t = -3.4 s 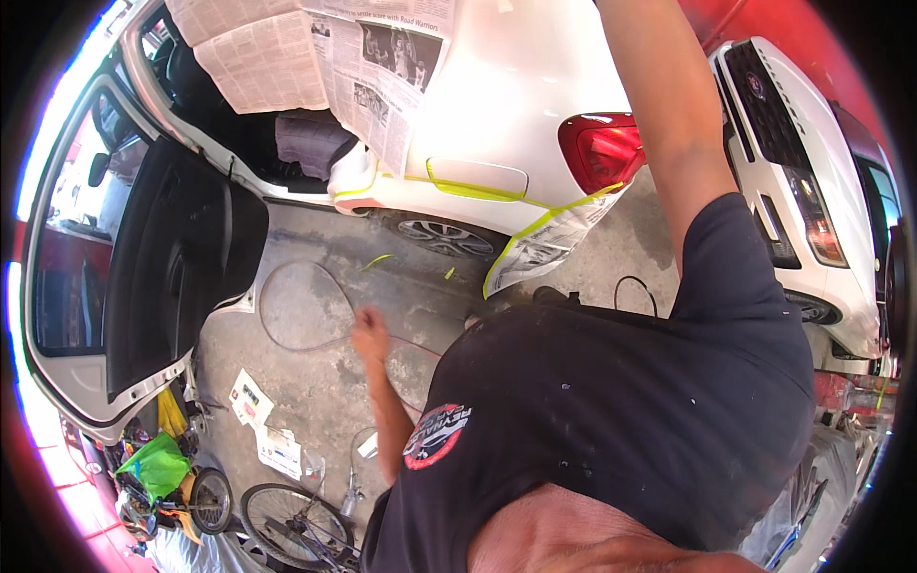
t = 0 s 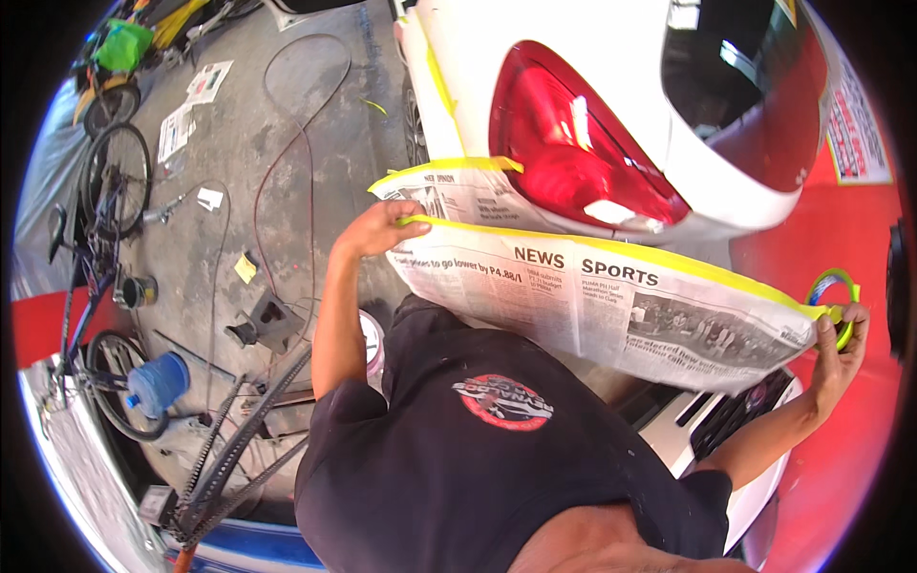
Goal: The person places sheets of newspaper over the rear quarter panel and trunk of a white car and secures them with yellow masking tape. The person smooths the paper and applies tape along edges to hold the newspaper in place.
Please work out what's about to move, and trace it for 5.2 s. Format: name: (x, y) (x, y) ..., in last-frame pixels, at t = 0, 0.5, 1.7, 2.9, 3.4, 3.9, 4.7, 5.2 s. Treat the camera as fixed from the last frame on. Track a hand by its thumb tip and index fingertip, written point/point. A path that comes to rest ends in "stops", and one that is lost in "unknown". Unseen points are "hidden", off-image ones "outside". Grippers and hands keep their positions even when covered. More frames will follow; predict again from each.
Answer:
newspaper sheet with yellow taped edge: (602, 308) (596, 287) (600, 294) (616, 231) (600, 195) (510, 172) (596, 204) (609, 199)
roll of yellow masking tape: (832, 308) (863, 321) (880, 330) (815, 178) (818, 151) (686, 359) (688, 267) (787, 255)
left hand: (429, 237)/(430, 234) (437, 182)/(442, 182) (448, 175)/(432, 187) (508, 179)/(480, 170) (664, 244)/(699, 206) (429, 301)/(418, 277) (516, 266)/(508, 247) (550, 277)/(550, 257)
right hand: (835, 330)/(850, 321) (851, 338)/(874, 338) unknown

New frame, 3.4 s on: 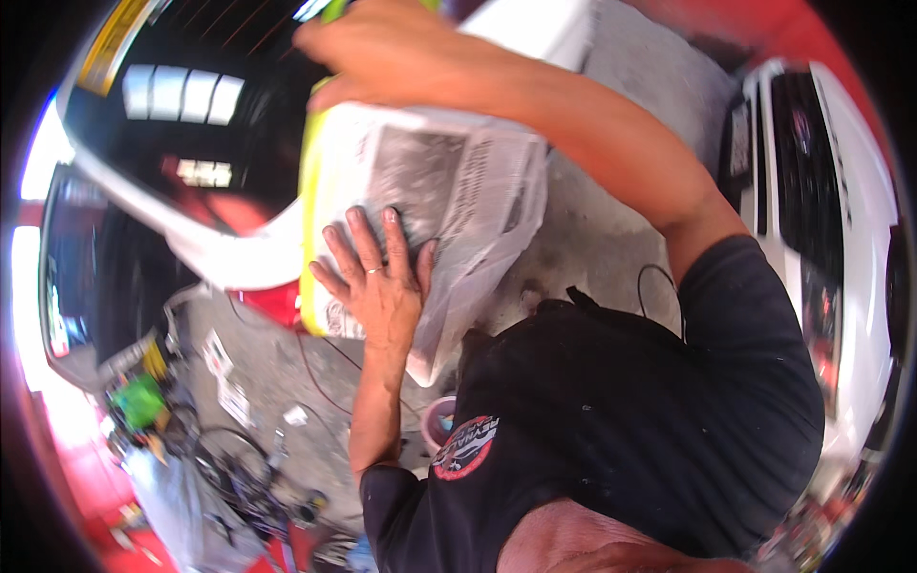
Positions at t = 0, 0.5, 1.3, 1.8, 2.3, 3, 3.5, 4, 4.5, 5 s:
newspaper sheet with yellow taped edge: (423, 215) (381, 260) (440, 211) (438, 215) (443, 244) (431, 242) (423, 230) (412, 231) (412, 213) (392, 325)
roll of yellow masking tape: (337, 11) (652, 216) (570, 138) (611, 14) (554, 207) (520, 256) (513, 259) (525, 224) stops
left hand: (427, 253)/(387, 216) (419, 390)/(400, 382) (441, 316)/(429, 307) (478, 288)/(452, 287) (481, 248)/(474, 245) (511, 264)/(505, 249) (497, 260)/(494, 256) (489, 249)/(488, 250) (485, 248)/(491, 243) (491, 246)/(492, 227)
right hand: (325, 94)/(316, 55) (627, 221)/(633, 214) (553, 137)/(561, 131) (576, 10)/(590, 6) (553, 218)/(570, 201) (518, 266)/(516, 247) (512, 271)/(510, 253) (516, 232)/(515, 227) (501, 225)/(505, 221) (500, 226)/(500, 222)

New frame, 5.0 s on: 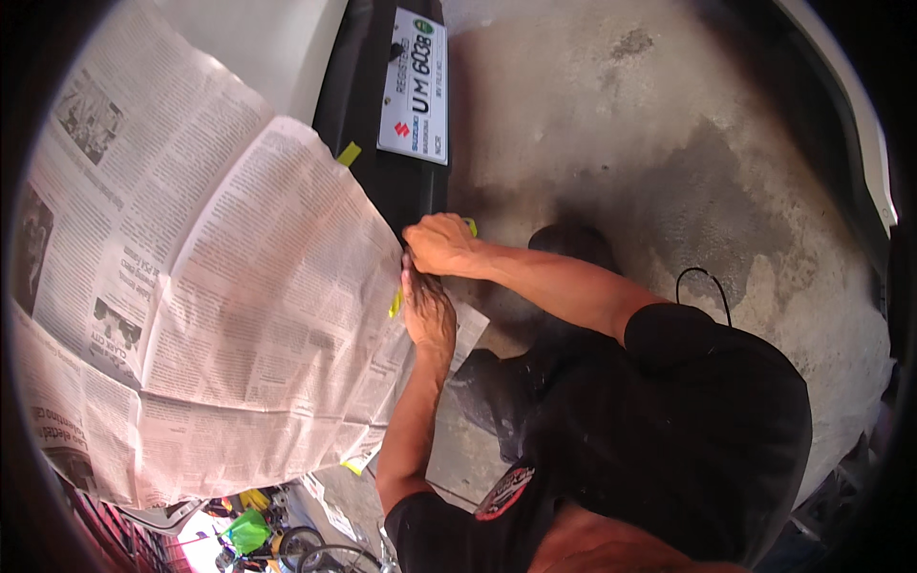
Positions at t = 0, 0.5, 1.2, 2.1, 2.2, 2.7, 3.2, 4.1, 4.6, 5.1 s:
roll of yellow masking tape: (467, 229) (470, 189) (447, 209) (399, 434) (393, 448) (385, 481) (430, 466) (427, 424) (386, 363) (382, 348)
left hand: (437, 288)/(420, 259) (445, 282)/(424, 253) (473, 224)/(451, 203) (423, 447)/(389, 434) (404, 459)/(377, 449) (316, 468)/(316, 466) (259, 450)/(258, 443) (261, 442)/(261, 437) (373, 437)/(341, 440) (401, 377)/(371, 358)
right hand: (418, 252)/(420, 245) (435, 221)/(430, 214) (452, 231)/(437, 229) (424, 446)/(385, 435) (421, 452)/(379, 444) (396, 493)/(363, 461) (435, 475)/(422, 456) (431, 430)/(415, 412) (370, 375)/(381, 353) (373, 356)/(374, 338)

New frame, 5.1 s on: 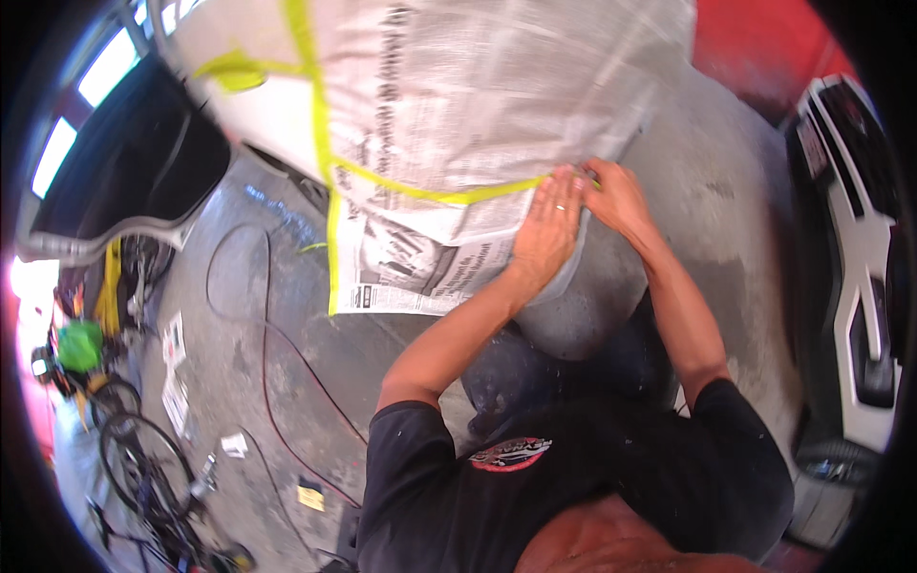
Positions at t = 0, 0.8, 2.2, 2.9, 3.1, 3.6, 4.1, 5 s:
roll of yellow masking tape: (592, 179) (608, 189) (704, 206) hidden hidden hidden outside (704, 22)
left hand: (569, 219)/(571, 180) (585, 217)/(586, 177) (680, 192)/(675, 193) unknown
right hand: (582, 177)/(585, 169) (610, 192)/(612, 184) (719, 208)/(706, 180) unknown

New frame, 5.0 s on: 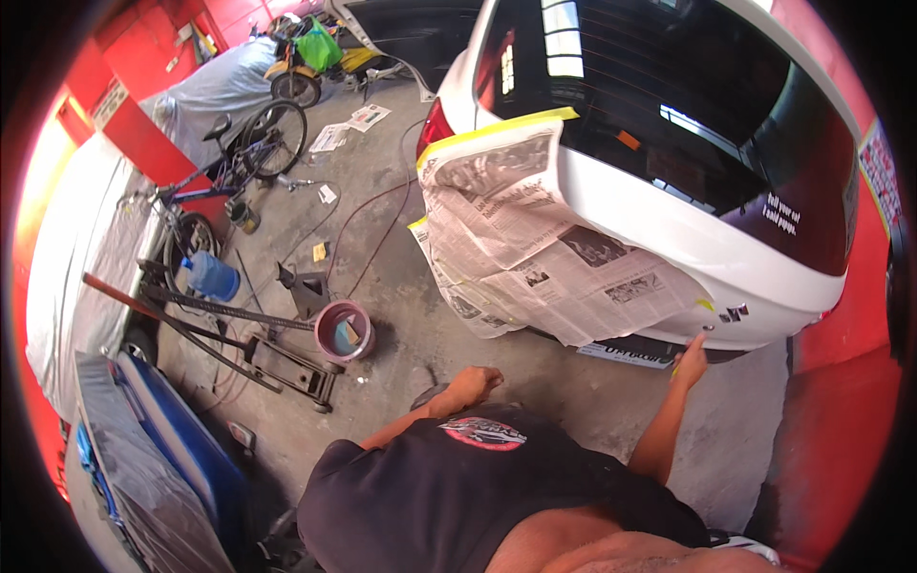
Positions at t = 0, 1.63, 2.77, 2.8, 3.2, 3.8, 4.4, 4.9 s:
roll of yellow masking tape: (678, 362) hidden (364, 96) (361, 92) (350, 89) (353, 103) stops
left hand: (499, 381)/(501, 376) (332, 288)/(335, 293) (322, 155)/(322, 159) (320, 150)/(320, 155) (318, 132)/(316, 138) (331, 144)/(330, 150) (341, 146)/(331, 154) (328, 132)/(326, 135)
right hand: (702, 332)/(686, 342) (362, 211)/(373, 221) (354, 102)/(363, 104) (352, 95)/(362, 98) (339, 96)/(347, 97) (341, 111)/(344, 109) (352, 110)/(351, 109) (350, 109)/(350, 108)

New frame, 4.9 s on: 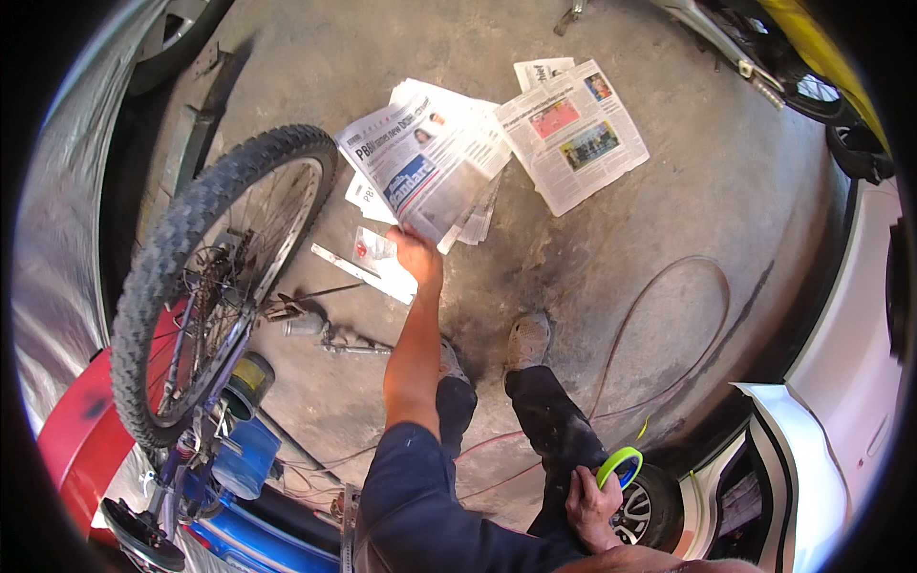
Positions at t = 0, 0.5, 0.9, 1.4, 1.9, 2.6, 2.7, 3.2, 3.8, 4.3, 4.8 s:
roll of yellow masking tape: (619, 470) (608, 461) (591, 516) outside outside outside outside outside outside outside outside
folded newspaper with colour photos: (418, 169) (405, 275) (580, 567) outside outside outside outside outside outside outside outside
left hand: (409, 224)/(400, 225) (446, 333)/(435, 329) outside (511, 534)/(507, 500) outside outside outside outside outside unknown
right hand: (578, 476)/(581, 471) (557, 476)/(569, 458) (557, 533)/(556, 514) outside outside outside outside outside outside outside outside

